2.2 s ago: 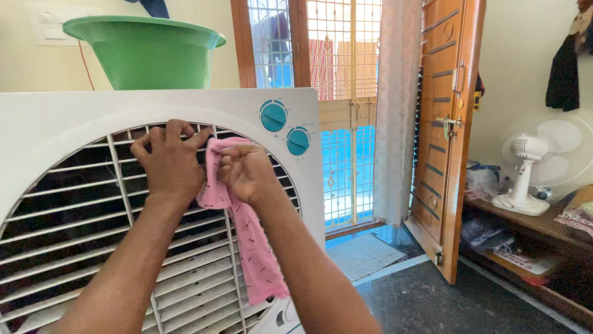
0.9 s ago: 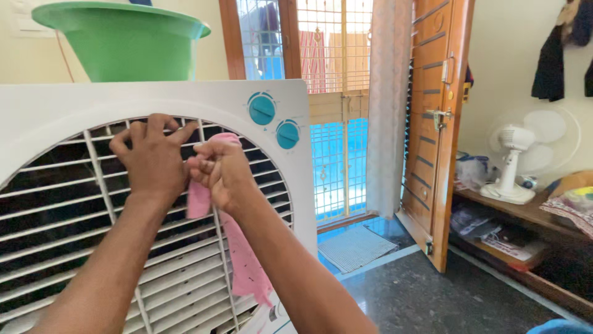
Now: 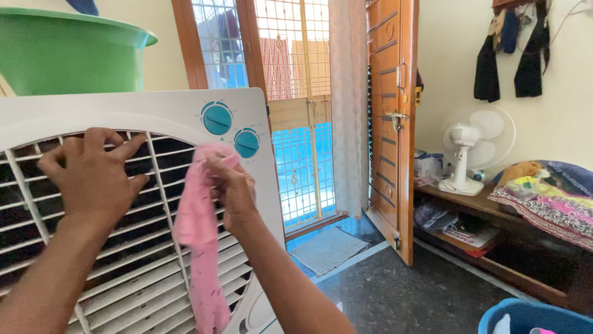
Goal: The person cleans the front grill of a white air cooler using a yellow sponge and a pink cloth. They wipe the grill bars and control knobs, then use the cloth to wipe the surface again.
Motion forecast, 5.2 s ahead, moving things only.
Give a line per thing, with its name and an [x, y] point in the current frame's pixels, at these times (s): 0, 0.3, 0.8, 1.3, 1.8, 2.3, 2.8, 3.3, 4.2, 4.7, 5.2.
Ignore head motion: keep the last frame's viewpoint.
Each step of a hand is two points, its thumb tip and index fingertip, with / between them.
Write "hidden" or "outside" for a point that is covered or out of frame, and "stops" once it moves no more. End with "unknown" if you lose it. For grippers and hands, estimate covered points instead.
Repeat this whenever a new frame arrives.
pink patterned cloth: [201, 223] [203, 216] [203, 224] [216, 216] [210, 229] [210, 230] [210, 229] [185, 219] [187, 238] [203, 217] [185, 229]
left hand: [145, 183]/[138, 146] [142, 180]/[137, 139] [140, 182]/[138, 142] [144, 180]/[139, 139] [141, 180]/[137, 140] [138, 177]/[134, 137] [141, 180]/[134, 141] [139, 179]/[133, 141] [138, 177]/[133, 139] [142, 179]/[134, 138] [143, 181]/[130, 137]
right hand: [206, 159]/[207, 161] [180, 179]/[175, 153] [165, 173]/[164, 160] [178, 163]/[175, 153] [171, 168]/[173, 160] [174, 162]/[176, 162] [167, 157]/[170, 154] [167, 150]/[173, 151] [160, 183]/[174, 172] [203, 169]/[202, 161] [171, 178]/[167, 168]

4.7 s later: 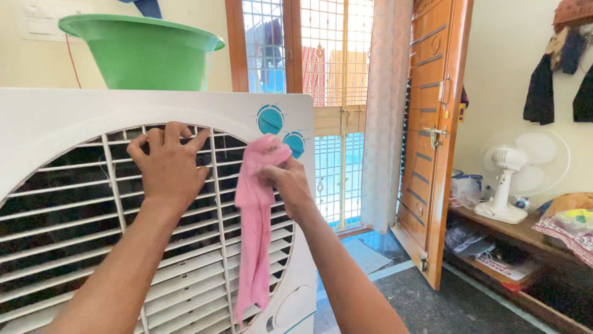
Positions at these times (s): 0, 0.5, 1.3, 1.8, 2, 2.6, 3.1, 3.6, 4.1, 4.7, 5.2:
pink patterned cloth: [255, 212] [237, 221] [217, 161] [247, 208] [266, 223] [285, 228] [270, 219] [264, 218] [270, 225] [262, 224] [256, 164]
left hand: [207, 171]/[206, 135] [207, 173]/[203, 133] [201, 172]/[204, 133] [206, 170]/[204, 132] [220, 185]/[206, 135] [223, 192]/[207, 134] [222, 194]/[205, 133] [222, 195]/[204, 131] stops
right hand: [260, 168]/[258, 161] [230, 173]/[227, 164] [217, 171]/[218, 166] [212, 165]/[213, 163] [227, 157]/[229, 159] [239, 164]/[241, 165] [236, 162]/[240, 169] [245, 169]/[247, 172] [242, 162]/[247, 167] [246, 175]/[253, 180] [254, 166]/[251, 161]

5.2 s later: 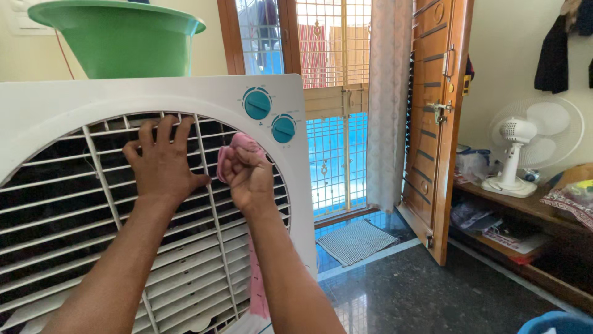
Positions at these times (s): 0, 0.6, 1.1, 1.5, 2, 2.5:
pink patterned cloth: [243, 148] [283, 194] [222, 152] [229, 149] [216, 166] [248, 207]
right hand: [241, 151]/[237, 146] [251, 134]/[246, 128] [226, 148]/[220, 142] [229, 139]/[224, 137] [229, 143]/[218, 149] [254, 137]/[241, 136]

